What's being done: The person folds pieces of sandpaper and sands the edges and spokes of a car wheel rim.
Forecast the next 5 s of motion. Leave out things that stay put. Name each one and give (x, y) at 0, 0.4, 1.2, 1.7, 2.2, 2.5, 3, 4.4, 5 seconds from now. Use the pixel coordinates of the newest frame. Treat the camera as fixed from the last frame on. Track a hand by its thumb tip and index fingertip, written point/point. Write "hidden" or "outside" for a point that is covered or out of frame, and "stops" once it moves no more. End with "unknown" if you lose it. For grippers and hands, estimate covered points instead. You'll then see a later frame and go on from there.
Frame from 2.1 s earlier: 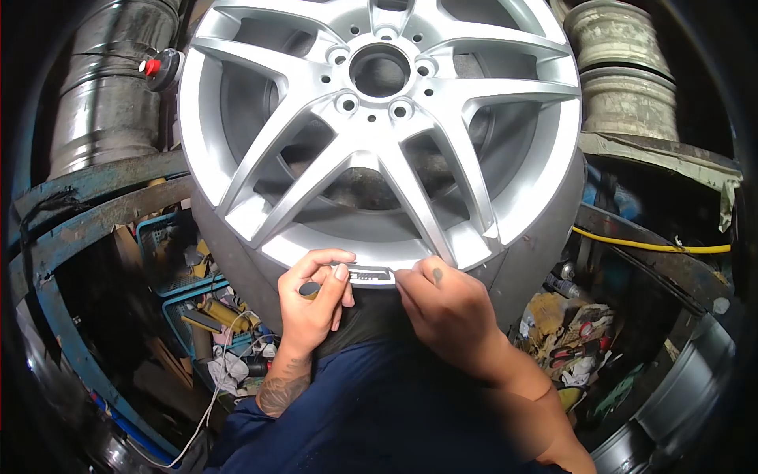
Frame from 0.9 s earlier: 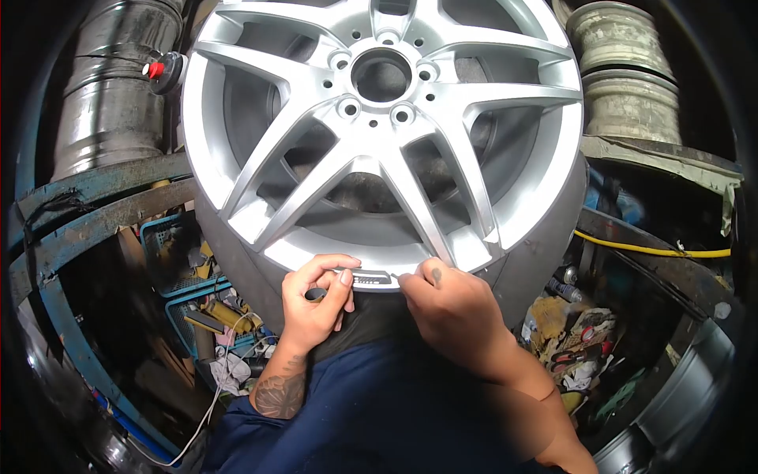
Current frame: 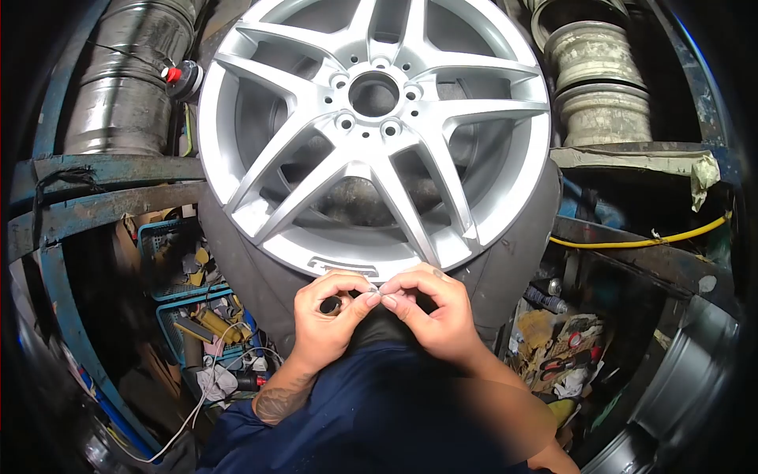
small grey sandpaper piece: (379, 290) (373, 310) (379, 262) (373, 265) (371, 264) (382, 254) (375, 265) (402, 318) (402, 290)
rolled yellow-backed sandpaper: (329, 306) (330, 320) (304, 285) (308, 288) (310, 289) (308, 289) (313, 286) (359, 316) hidden
left hand: (375, 297)/(369, 289) (369, 312)/(366, 304) (335, 264)/(341, 257) (335, 265)/(338, 244) (336, 268)/(339, 244) (335, 266)/(340, 246) (344, 271)/(348, 259) (397, 316)/(401, 310) (390, 307)/(399, 307)
right hand: (389, 298)/(387, 290) (385, 311)/(382, 303) (397, 268)/(393, 265) (395, 272)/(385, 264) (394, 275)/(386, 268) (400, 266)/(388, 249) (393, 267)/(379, 251) (415, 324)/(418, 320) (422, 308)/(424, 293)

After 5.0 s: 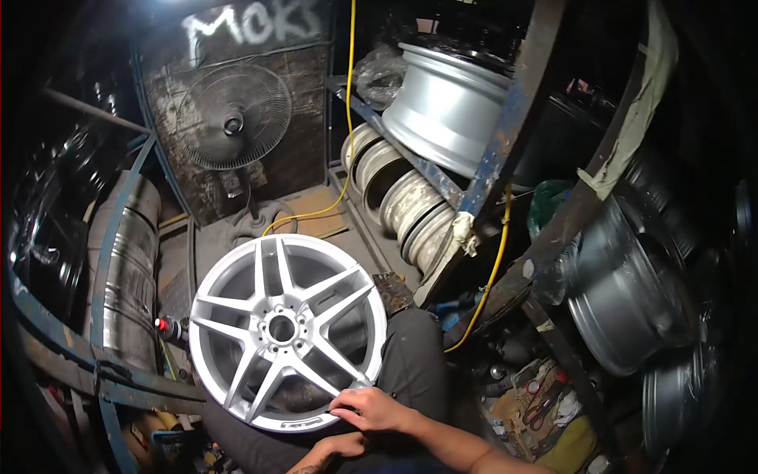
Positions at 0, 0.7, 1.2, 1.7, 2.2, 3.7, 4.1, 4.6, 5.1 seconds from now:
small grey sandpaper piece: (329, 415) (317, 393) (312, 411) (312, 412) (335, 381) (311, 412) stops
left hand: (360, 451)/(369, 449) (366, 439)/(376, 425) (351, 423)/(345, 417) (376, 432)/(380, 427) (343, 424)/(342, 426) (213, 336)/(213, 330) (220, 337)/(218, 332) (206, 334)/(207, 331) (203, 333)/(205, 330)
right hand: (334, 414)/(333, 408) (324, 396)/(324, 392) (320, 411)/(315, 407) (321, 414)/(314, 410) (339, 383)/(334, 379) (320, 414)/(312, 409) stops

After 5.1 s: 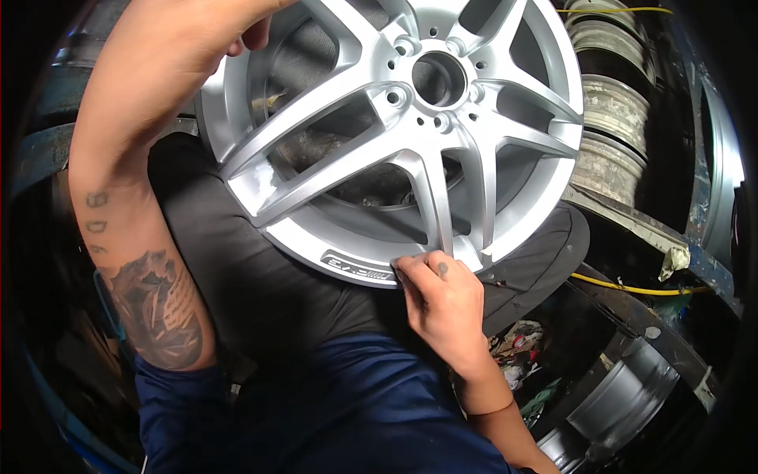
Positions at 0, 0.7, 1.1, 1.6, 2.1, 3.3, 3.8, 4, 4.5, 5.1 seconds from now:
small grey sandpaper piece: (394, 265) (400, 268) (396, 270) (411, 266) (397, 270) (398, 264) (393, 264) (394, 265) (422, 274) (400, 271)
rolled yellow-backed sandpaper: hidden hidden outside (286, 3) (295, 11) (303, 18) (299, 22) (302, 23) (305, 33) (303, 34)
left hand: outside outside outside (375, 11)/(373, 2) (366, 17)/(377, 3) (356, 61)/(370, 24) (382, 30)/(369, 35) (402, 49)/(394, 22) (407, 99)/(411, 66) (366, 42)/(386, 31)
right hand: (408, 278)/(406, 270) (412, 278)/(406, 268) (408, 278)/(402, 265) (420, 271)/(414, 259) (414, 275)/(405, 265) (411, 278)/(408, 262) (410, 274)/(404, 263) (408, 273)/(405, 262) (427, 275)/(424, 261) (413, 278)/(406, 265)

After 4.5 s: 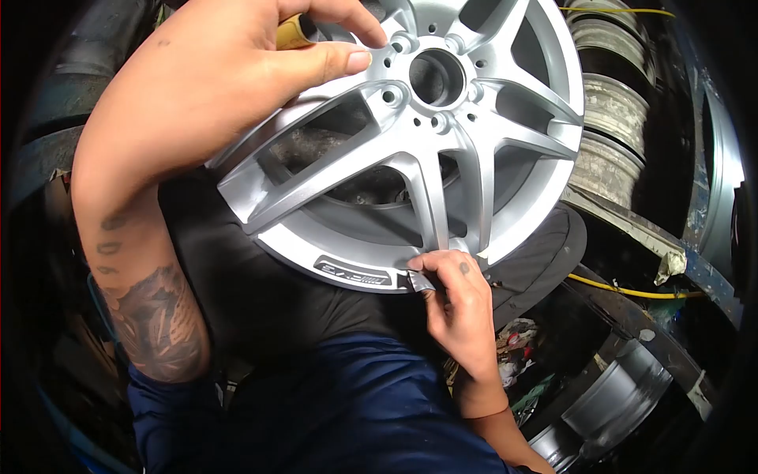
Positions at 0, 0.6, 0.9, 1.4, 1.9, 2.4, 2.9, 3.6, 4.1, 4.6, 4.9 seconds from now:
small grey sandpaper piece: (418, 280) (395, 276) (387, 270) (389, 272) (404, 271) (390, 271) (384, 265) (390, 268) (405, 273) (387, 264) (406, 262)
rolled yellow-backed sandpaper: (295, 32) (292, 34) (292, 33) (302, 36) (306, 42) (307, 54) (313, 51) (309, 53) (302, 44) (304, 45) (311, 61)
left hand: (407, 106)/(411, 69) (363, 45)/(385, 31) (370, 43)/(386, 35) (380, 61)/(383, 33) (361, 69)/(367, 45) (347, 72)/(357, 45) (345, 74)/(349, 47) (350, 78)/(356, 49) (393, 80)/(402, 43) (385, 87)/(401, 50) (364, 84)/(379, 57)
right hand: (423, 280)/(419, 267) (409, 283)/(402, 271) (404, 283)/(395, 270) (416, 286)/(398, 270) (416, 278)/(412, 265) (399, 283)/(396, 269) (400, 282)/(394, 267) (399, 279)/(396, 267) (411, 278)/(412, 270) (399, 280)/(398, 269) (413, 270)/(414, 263)

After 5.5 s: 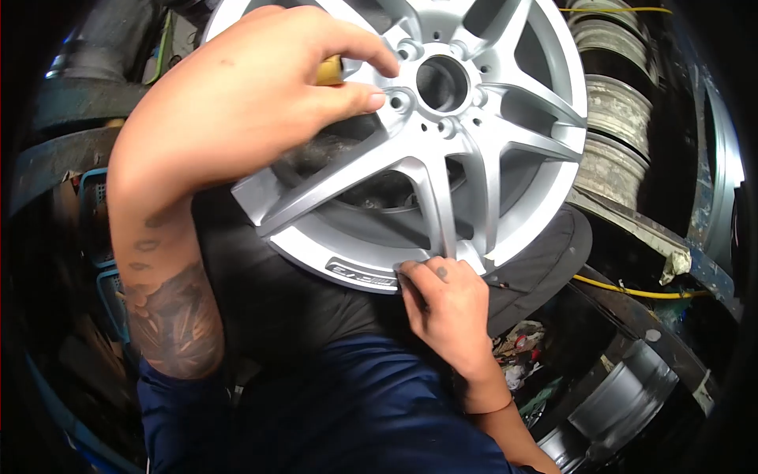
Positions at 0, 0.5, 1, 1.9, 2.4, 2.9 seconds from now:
small grey sandpaper piece: (398, 269) (440, 280) (474, 298) (526, 184) (542, 143) (530, 133)
rolled yellow-backed sandpaper: (330, 71) (411, 183) (434, 167) (452, 145) (462, 103) (466, 107)
left hand: (367, 102)/(371, 79) (412, 192)/(414, 179) (456, 187)/(465, 163) (499, 138)/(501, 146) (516, 128)/(503, 113) (516, 119)/(495, 106)
right hand: (407, 282)/(408, 275) (449, 291)/(450, 288) (471, 305)/(468, 301) (523, 222)/(517, 200) (570, 194)/(576, 122) (539, 154)/(572, 105)

